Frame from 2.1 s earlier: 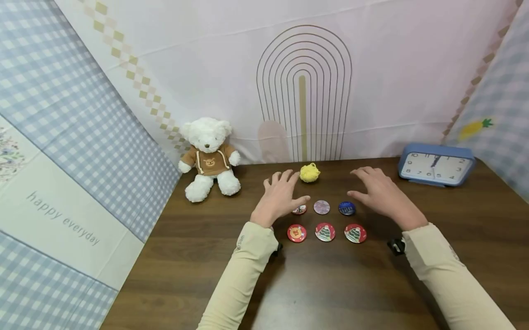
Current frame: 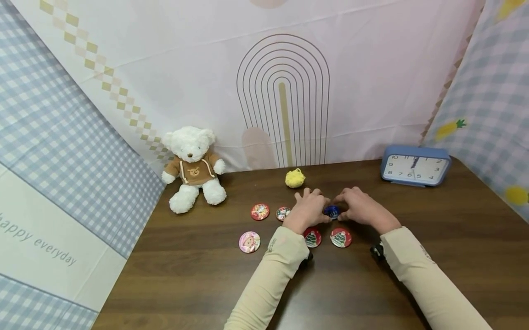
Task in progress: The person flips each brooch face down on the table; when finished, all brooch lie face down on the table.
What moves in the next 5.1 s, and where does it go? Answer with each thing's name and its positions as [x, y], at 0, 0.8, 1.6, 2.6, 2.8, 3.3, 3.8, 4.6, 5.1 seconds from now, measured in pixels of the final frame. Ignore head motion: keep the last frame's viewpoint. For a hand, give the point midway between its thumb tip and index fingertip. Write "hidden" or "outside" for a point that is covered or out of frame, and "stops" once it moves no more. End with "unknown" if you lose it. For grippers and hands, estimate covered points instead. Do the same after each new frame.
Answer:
left hand: [333, 211] [332, 212] [332, 211] [329, 211] [330, 210] [332, 207] [331, 210] [320, 209] [307, 209]
right hand: [337, 211] [337, 212] [341, 212] [341, 210] [340, 209] [340, 210] [340, 210] [330, 205] [315, 207]

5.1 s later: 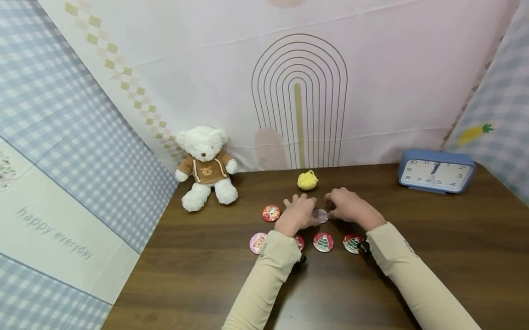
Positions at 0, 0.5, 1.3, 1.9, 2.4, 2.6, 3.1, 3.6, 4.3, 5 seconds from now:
left hand: [319, 212] [317, 215] [317, 214] [319, 214] [322, 212] [321, 211] [320, 211] [320, 209] [320, 213] [304, 212]
right hand: [328, 211] [326, 215] [328, 214] [332, 213] [331, 213] [331, 212] [327, 211] [328, 210] [328, 212] [311, 211]

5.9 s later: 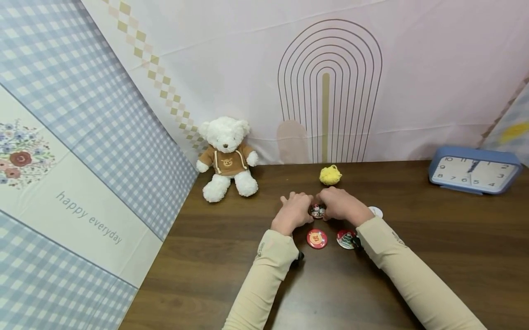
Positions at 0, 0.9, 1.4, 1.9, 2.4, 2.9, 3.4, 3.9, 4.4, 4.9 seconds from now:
red, black and white cartoon brooch: [318, 211] [318, 206] [318, 200] [319, 196] [317, 196] [318, 196] [318, 198] [317, 202] stops
left hand: [314, 212] [312, 209] [315, 200] [314, 193] [313, 192] [315, 197] [321, 201] [318, 205] [319, 208] [319, 212]
right hand: [324, 213] [322, 206] [323, 200] [322, 197] [320, 197] [322, 200] [322, 200] [323, 204] [324, 208] [324, 210]

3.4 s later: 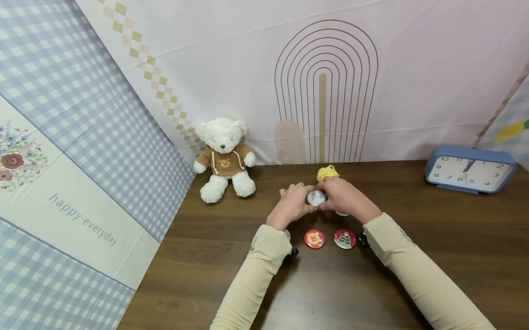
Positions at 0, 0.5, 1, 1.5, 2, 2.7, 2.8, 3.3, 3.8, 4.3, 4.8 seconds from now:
red, black and white cartoon brooch: [316, 198] [315, 202] [316, 204] [317, 205] [317, 206] [314, 209] stops
left hand: [319, 201] [316, 205] [317, 208] [317, 212] [315, 213] [307, 212] [305, 211] [293, 208] [288, 210] stops
right hand: [320, 200] [320, 205] [322, 208] [322, 210] [321, 210] [313, 206] [310, 205] [299, 204] [298, 208] stops

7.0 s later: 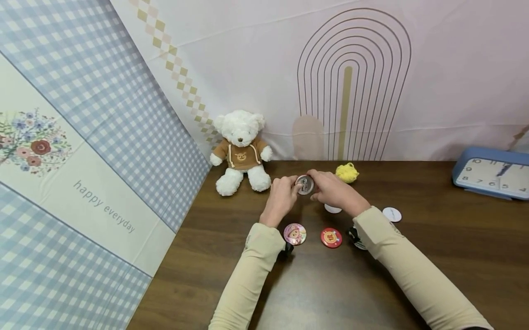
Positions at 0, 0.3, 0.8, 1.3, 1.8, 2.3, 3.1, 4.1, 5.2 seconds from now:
red and yellow brooch with silver back: [304, 185] [305, 186] [305, 188] [305, 193] [303, 194] [305, 199] stops
left hand: [304, 184] [303, 181] [306, 189] [305, 196] [303, 198] [305, 203] [305, 206] [298, 206] [288, 229]
right hand: [310, 187] [310, 187] [310, 192] [309, 196] [309, 199] [312, 204] [311, 207] [305, 210] [301, 234]

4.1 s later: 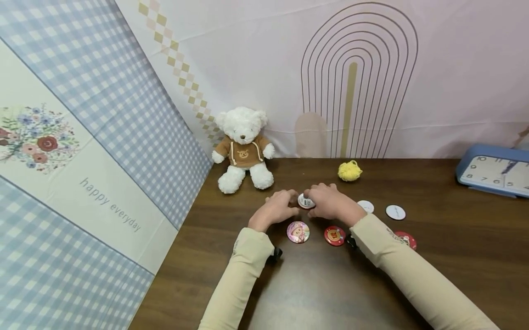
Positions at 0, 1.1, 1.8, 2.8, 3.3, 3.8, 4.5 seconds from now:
pink cartoon brooch: [298, 232] [297, 232] [297, 232] [295, 231] [295, 231] [297, 230] [301, 220]
left hand: [301, 204] [291, 228] [292, 232] [292, 233] [292, 233] [295, 234] [299, 223]
right hand: [308, 208] [305, 232] [303, 235] [305, 234] [304, 232] [305, 232] [305, 221]

